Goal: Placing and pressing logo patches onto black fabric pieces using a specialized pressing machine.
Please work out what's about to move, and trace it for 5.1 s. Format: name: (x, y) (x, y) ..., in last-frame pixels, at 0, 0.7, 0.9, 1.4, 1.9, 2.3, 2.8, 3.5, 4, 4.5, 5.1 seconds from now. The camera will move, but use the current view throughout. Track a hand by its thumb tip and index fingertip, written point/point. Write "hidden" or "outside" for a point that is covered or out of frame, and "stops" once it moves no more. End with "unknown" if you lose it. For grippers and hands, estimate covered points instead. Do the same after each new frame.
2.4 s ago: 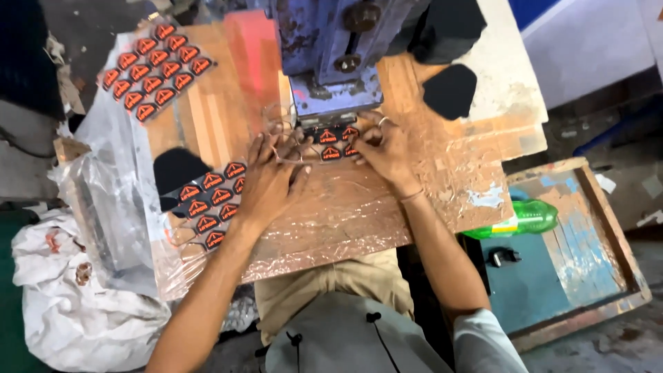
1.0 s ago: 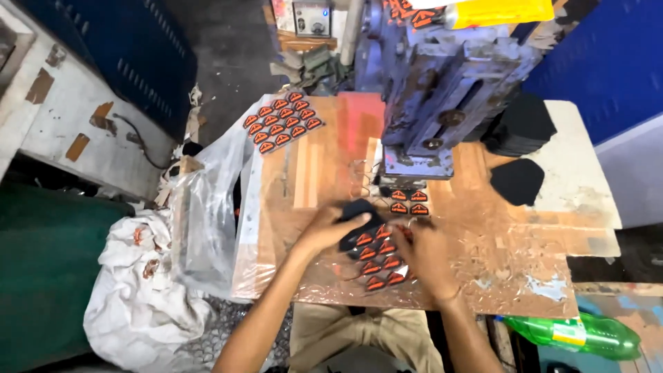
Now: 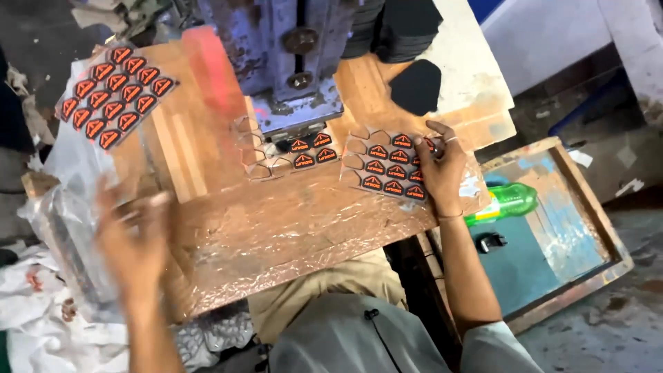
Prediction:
clear sheet of orange logo patches: (387, 166) (417, 175) (417, 175) (417, 175) (417, 175) (464, 183) (310, 139) (306, 144) (308, 140) (323, 138) (323, 138)
clear sheet of orange logo patches: (291, 150) (300, 147) (239, 169) (164, 211) (164, 211) (164, 211) (164, 211) (164, 211) (164, 211) (163, 261) (267, 224)
black fabric piece: (293, 143) (288, 134) (217, 147) (157, 186) (157, 186) (157, 186) (157, 186) (157, 186) (157, 186) (126, 243) (267, 198)
black fabric piece: (415, 87) (411, 78) (361, 136) (284, 135) (291, 137) stops
left hand: (165, 199)/(125, 182) (290, 136)/(268, 98) (239, 177)/(200, 139) (268, 175)/(235, 132) (289, 178)/(273, 141) (287, 182)/(273, 148) (284, 179)/(270, 142) (289, 177)/(274, 142) (289, 184)/(273, 145) (160, 244)/(134, 224) (267, 179)/(263, 172)
right hand: (420, 139)/(431, 124) (421, 99)/(422, 91) (395, 176)/(395, 160) (301, 184)/(304, 134) (311, 176)/(311, 142) (482, 187)/(486, 185) (344, 133)/(340, 114) (334, 130)/(336, 107) (339, 136)/(342, 115) (356, 201)/(351, 171) (313, 218)/(311, 209)

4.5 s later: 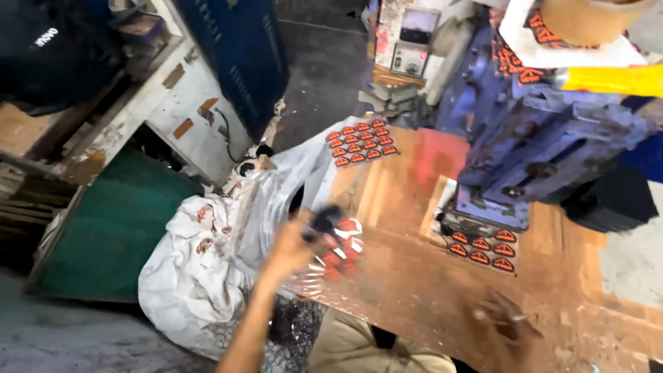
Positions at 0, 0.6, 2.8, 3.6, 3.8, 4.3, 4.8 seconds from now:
clear sheet of orange logo patches: (479, 246) (479, 246) (371, 270) (349, 224) stops
clear sheet of orange logo patches: (334, 250) (390, 282) (563, 336) (563, 336) (563, 336) (563, 336) (584, 365)
black fabric piece: (324, 224) (406, 262) hidden hidden hidden hidden hidden
black fabric piece: (459, 232) (459, 232) (358, 240) (340, 204) stops
left hand: (333, 239)/(328, 218) (414, 249)/(412, 243) (363, 255)/(357, 225) (444, 261)/(450, 227) (443, 266)/(446, 232) (443, 268)/(449, 236) (440, 271)/(446, 239)
right hand: (483, 318)/(493, 290) (427, 307)/(430, 298) outside (460, 275)/(485, 240) (462, 278)/(484, 244) (471, 279)/(486, 256) outside

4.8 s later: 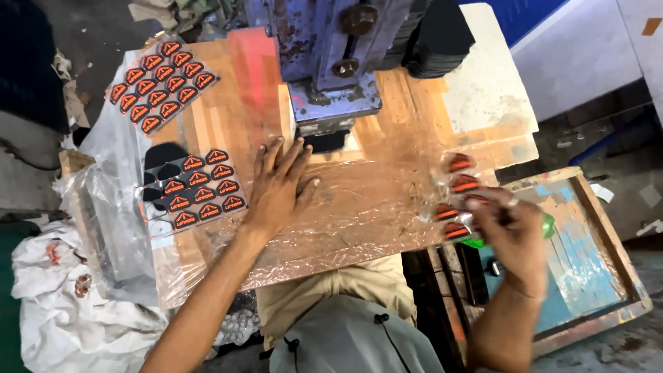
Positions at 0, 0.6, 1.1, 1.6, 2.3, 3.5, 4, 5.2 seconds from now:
clear sheet of orange logo patches: (194, 192) (194, 192) (194, 192) (194, 192) (214, 243) hidden (422, 169) (450, 175)
clear sheet of orange logo patches: (451, 197) (319, 136) (315, 138) (315, 138) (323, 143) (323, 143) (323, 143) (195, 197)
black fabric piece: (169, 173) (169, 173) (169, 173) (169, 173) (187, 219) (124, 204) hidden hidden
black fabric piece: (325, 141) (325, 141) (325, 141) (325, 141) (325, 141) (325, 141) (325, 141) (195, 190)
left hand: (317, 183)/(308, 149) (318, 180)/(310, 148) (317, 178)/(309, 144) (316, 179)/(309, 146) (211, 236)/(198, 222) (140, 209)/(118, 209) (266, 163)/(230, 139) (208, 209)/(129, 176)
right hand: (477, 202)/(475, 196) (354, 137)/(359, 122) (353, 138)/(357, 146) (351, 138)/(356, 139) (357, 220)/(358, 186) unknown

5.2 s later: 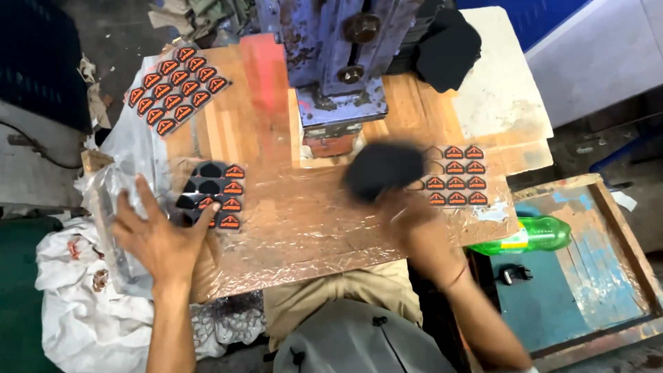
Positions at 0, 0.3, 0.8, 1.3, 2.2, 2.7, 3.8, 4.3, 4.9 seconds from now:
clear sheet of orange logo patches: (448, 175) (448, 175) (448, 175) (448, 175) (448, 175) (448, 175) (344, 138) (342, 142) (349, 142)
black fabric piece: (379, 174) (347, 190) (348, 182) (354, 183) (330, 145) stops
black fabric piece: (398, 163) (373, 164) (364, 161) (459, 104) (462, 112) stops
left hand: (215, 209)/(142, 177) (280, 199)/(250, 163) (330, 177)/(342, 154) (347, 207)/(334, 174) (324, 173)/(311, 139) (322, 183)/(312, 148) (322, 179)/(314, 149) (321, 177)/(312, 146) (286, 188)/(267, 149)
right hand: (409, 200)/(405, 181) (361, 231)/(359, 210) (363, 217)/(359, 202) (441, 142)/(451, 121) (344, 176)/(343, 138) (374, 192)/(392, 162) (380, 135)/(379, 118) (381, 139)/(379, 117) (383, 159)/(392, 139)

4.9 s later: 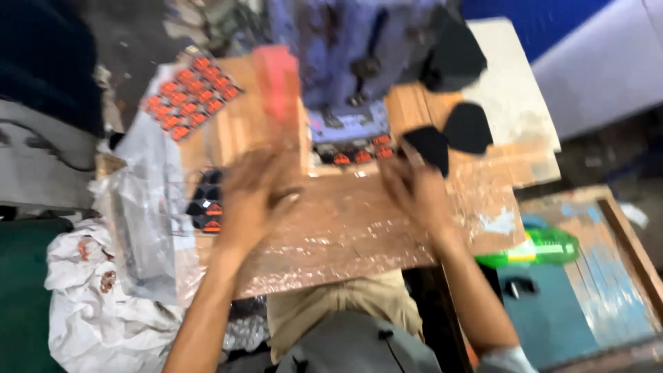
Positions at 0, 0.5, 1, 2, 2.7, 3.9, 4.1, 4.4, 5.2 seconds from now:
clear sheet of orange logo patches: (350, 152) (350, 152) (350, 152) (350, 152) (360, 143) (224, 197) stops
clear sheet of orange logo patches: (202, 201) (248, 238) (312, 224) (406, 201) (466, 205) stops
black fabric piece: (206, 197) (234, 227) (293, 200) hidden hidden hidden hidden hidden hidden
black fabric piece: (338, 153) (338, 153) (338, 153) (338, 153) (347, 144) (205, 197) stops
black fabric piece: (426, 148) (426, 148) (426, 148) (426, 148) (424, 137) (346, 155) (346, 152) (344, 153) (343, 202)
left hand: (293, 198)/(276, 160) (251, 242)/(227, 216) (307, 214)/(278, 174) (159, 209)/(154, 204) (341, 146)/(323, 108) (339, 180)/(326, 145) (339, 177)/(328, 145) (331, 173)/(316, 138) (323, 205)/(331, 193)
right hand: (389, 172)/(397, 152) (350, 226)/(348, 193) (335, 217)/(332, 199) (445, 207)/(441, 197) (412, 159)/(422, 141) (355, 191)/(364, 149) (358, 181)/(366, 143) (360, 157)/(372, 148) (378, 229)/(377, 208)

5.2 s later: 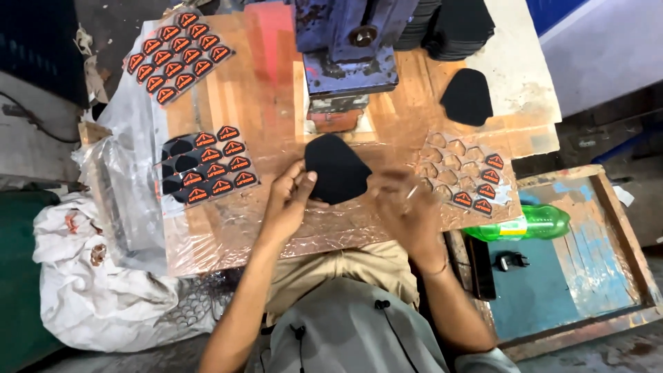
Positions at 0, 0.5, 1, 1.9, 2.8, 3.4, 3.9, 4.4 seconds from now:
clear sheet of orange logo patches: (462, 174) (462, 174) (462, 174) (462, 174) (314, 150) (321, 96) stops
black fabric piece: (336, 169) (342, 175) (340, 112) stops
left hand: (315, 172)/(323, 160) (322, 186)/(313, 156) (314, 103)/(308, 98) (328, 154)/(321, 121) (333, 162)/(328, 122) (337, 155)/(321, 120) (339, 153)/(324, 111) (337, 156)/(322, 114)
right hand: (372, 196)/(371, 175) (367, 185)/(368, 169) (364, 107)/(373, 107) (356, 143)/(354, 120) (365, 165)/(357, 148) (375, 105)/(373, 108) (374, 105)/(374, 104) (376, 107)/(374, 102)

